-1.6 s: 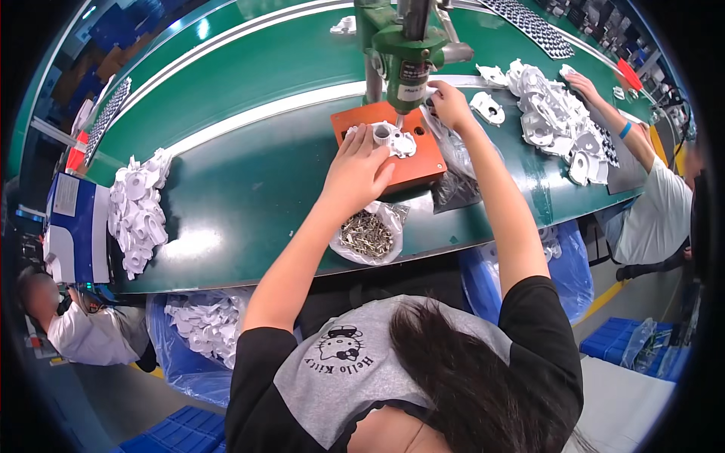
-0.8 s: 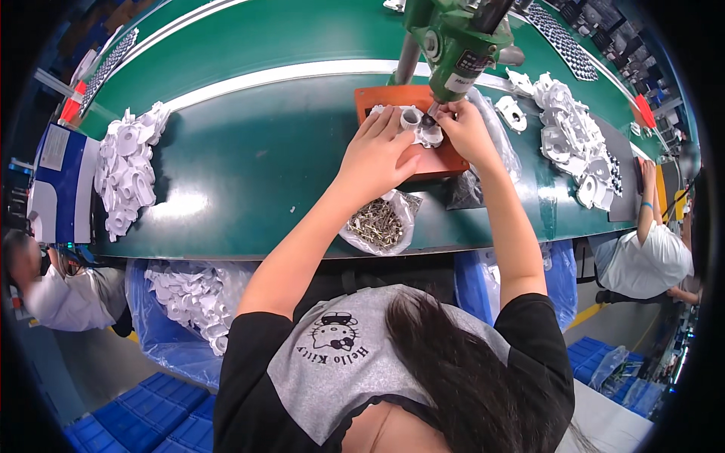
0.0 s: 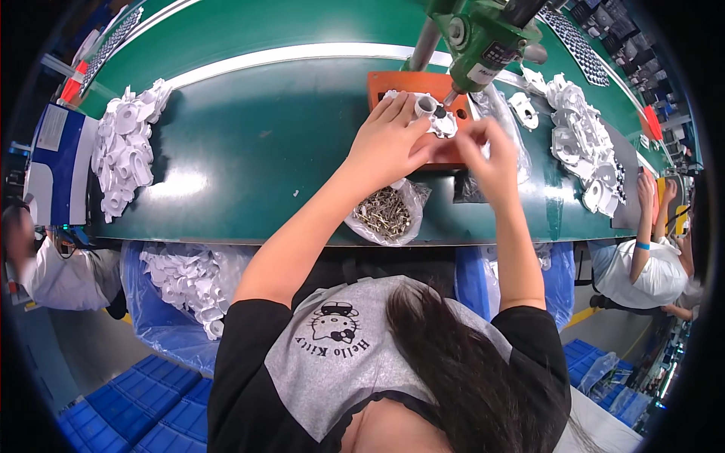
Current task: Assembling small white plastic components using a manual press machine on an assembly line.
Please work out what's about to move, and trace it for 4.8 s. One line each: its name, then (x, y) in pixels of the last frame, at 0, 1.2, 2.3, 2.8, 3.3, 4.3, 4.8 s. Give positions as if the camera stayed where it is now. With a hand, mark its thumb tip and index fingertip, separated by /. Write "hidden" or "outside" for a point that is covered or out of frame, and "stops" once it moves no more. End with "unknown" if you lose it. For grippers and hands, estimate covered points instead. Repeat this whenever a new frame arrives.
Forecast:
metal press lever with red grip: hidden hidden hidden hidden hidden (571, 10) (563, 150)
right hand: (457, 140)/(458, 134) (463, 116)/(471, 104) (449, 107)/(458, 87) (449, 106)/(465, 89) (442, 133)/(469, 93) unknown

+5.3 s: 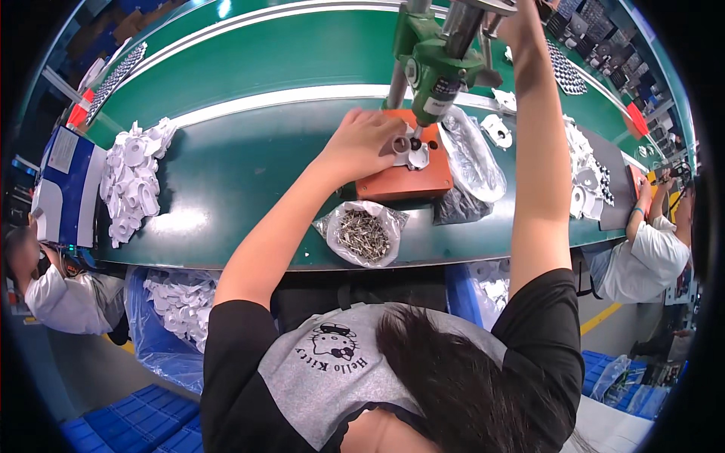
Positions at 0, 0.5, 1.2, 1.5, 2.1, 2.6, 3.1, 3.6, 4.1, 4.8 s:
white plastic housing assembly: (406, 148) (310, 64) (379, 38) (379, 38) (379, 38) (379, 38) (379, 38) hidden hidden hidden
white plastic housing with tube: hidden hidden (132, 208) (284, 174) (368, 196) (368, 199) (400, 217) (417, 209) (399, 142) (398, 148)
white plastic cover plate: (496, 130) (493, 125) (512, 143) (403, 198) (380, 196) (382, 198) (386, 191) (426, 223) (411, 154) (410, 161)
left hand: (392, 154)/(399, 127) (329, 82)/(311, 69) (143, 219)/(133, 213) (271, 190)/(275, 186) (361, 211)/(361, 196) (362, 204)/(360, 194) (391, 241)/(387, 207) (391, 235)/(403, 214) (395, 159)/(393, 153) (392, 174)/(388, 157)
right hand: outside (494, 131)/(503, 118) (513, 142)/(519, 136) (418, 205)/(412, 161) (379, 208)/(390, 168) (379, 205)/(390, 175) (420, 186)/(383, 184) (420, 192)/(385, 218) (434, 110)/(432, 102) (438, 110)/(436, 105)

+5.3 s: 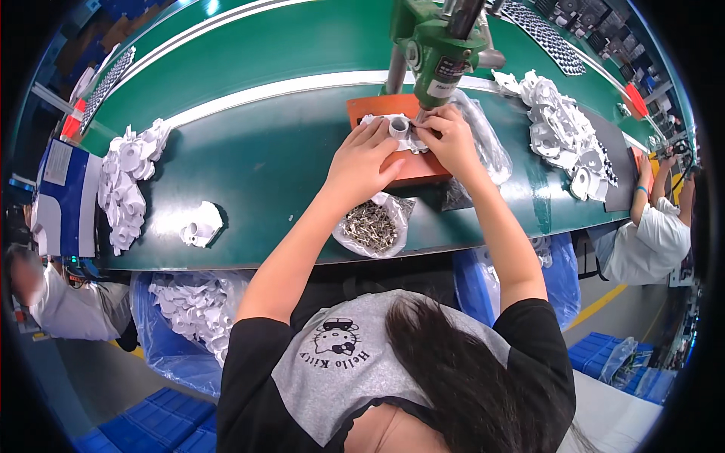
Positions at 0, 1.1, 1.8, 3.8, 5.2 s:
white plastic housing with tube: (400, 131) (400, 131) (400, 131) (399, 132) (308, 45)
white plastic cover plate: (411, 145) (411, 145) (411, 145) (411, 143) (311, 54)
white plastic housing with tube: (202, 224) (202, 224) (202, 224) (202, 224) (230, 195)
white plastic cover plate: (505, 83) (505, 83) (505, 83) (505, 83) (464, 169)
left hand: (399, 161)/(391, 144) (396, 150)/(392, 127) (393, 152)/(387, 140) (388, 150)/(386, 120) (233, 202)/(229, 189)
right hand: (418, 130)/(421, 125) (355, 213)/(355, 207) (424, 121)/(427, 119) outside (484, 166)/(479, 155)

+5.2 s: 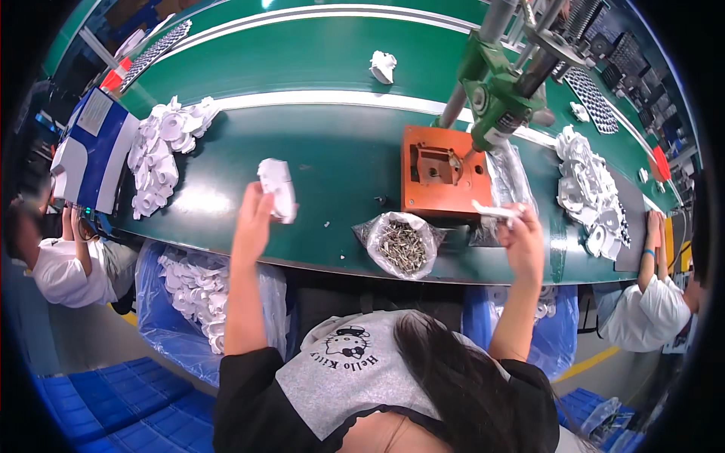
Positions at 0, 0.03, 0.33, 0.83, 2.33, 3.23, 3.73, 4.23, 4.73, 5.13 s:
white plastic housing with tube: (278, 190) (293, 190) (388, 209) (399, 220) (414, 195) (427, 222) (449, 172) (451, 167) stops
white plastic cover plate: (496, 212) (488, 209) (414, 209) (412, 226) (460, 223) (443, 223) (453, 185) (458, 181) stops
left hand: (276, 197)/(273, 184) (283, 195)/(288, 183) (371, 212)/(380, 202) (382, 227)/(392, 208) (411, 210)/(407, 180) (436, 249)/(426, 212) (422, 190)/(425, 181) (441, 184)/(438, 173) (449, 211)/(443, 178) (450, 211)/(443, 178)
right hand: (515, 213)/(512, 202) (503, 212)/(500, 202) (437, 205)/(422, 211) (417, 216)/(406, 203) (450, 222)/(460, 192) (437, 226)/(434, 211) (498, 164)/(497, 157) (486, 140)/(484, 135) (467, 170)/(468, 164) (469, 170)/(470, 163)

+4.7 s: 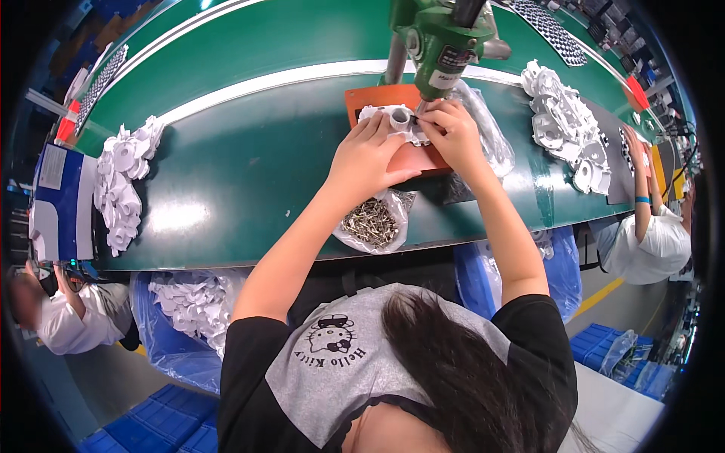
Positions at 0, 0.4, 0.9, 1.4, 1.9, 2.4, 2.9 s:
right hand: (423, 122)/(424, 116) (426, 122)/(425, 115) (417, 129)/(418, 117) (414, 133)/(417, 123) (392, 231)/(392, 221) (427, 149)/(422, 147) (425, 110)/(423, 110)

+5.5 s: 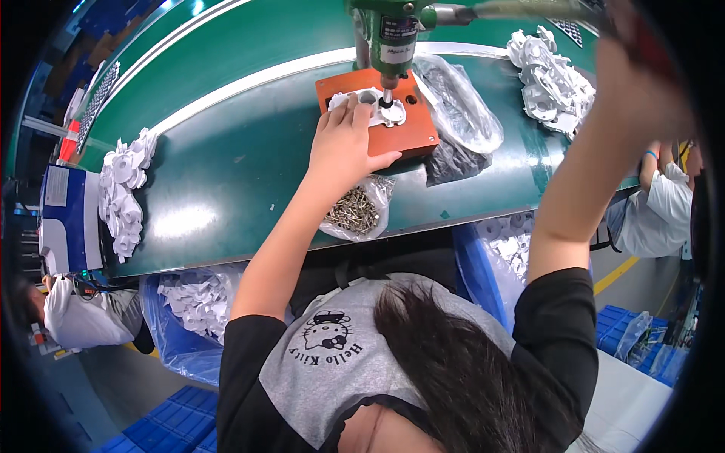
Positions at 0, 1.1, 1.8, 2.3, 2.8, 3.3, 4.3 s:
white plastic housing with tube: (370, 108) (273, 62) (298, 21) (298, 21) (298, 21) (298, 21) hidden
white plastic cover plate: (387, 119) (279, 70) (300, 28) (300, 28) (300, 28) (300, 28) hidden
white plastic housing with tube: hidden hidden (133, 215) (194, 173) (310, 194) (317, 191) (335, 156)
white plastic cover plate: hidden hidden (556, 76) (534, 86) (348, 186) (356, 191) (354, 162)
left hand: (385, 154)/(356, 108) (270, 66)/(262, 57) (147, 220)/(131, 219) (183, 190)/(185, 173) (305, 164)/(330, 147) (314, 165)/(350, 160) (308, 161)/(332, 157)

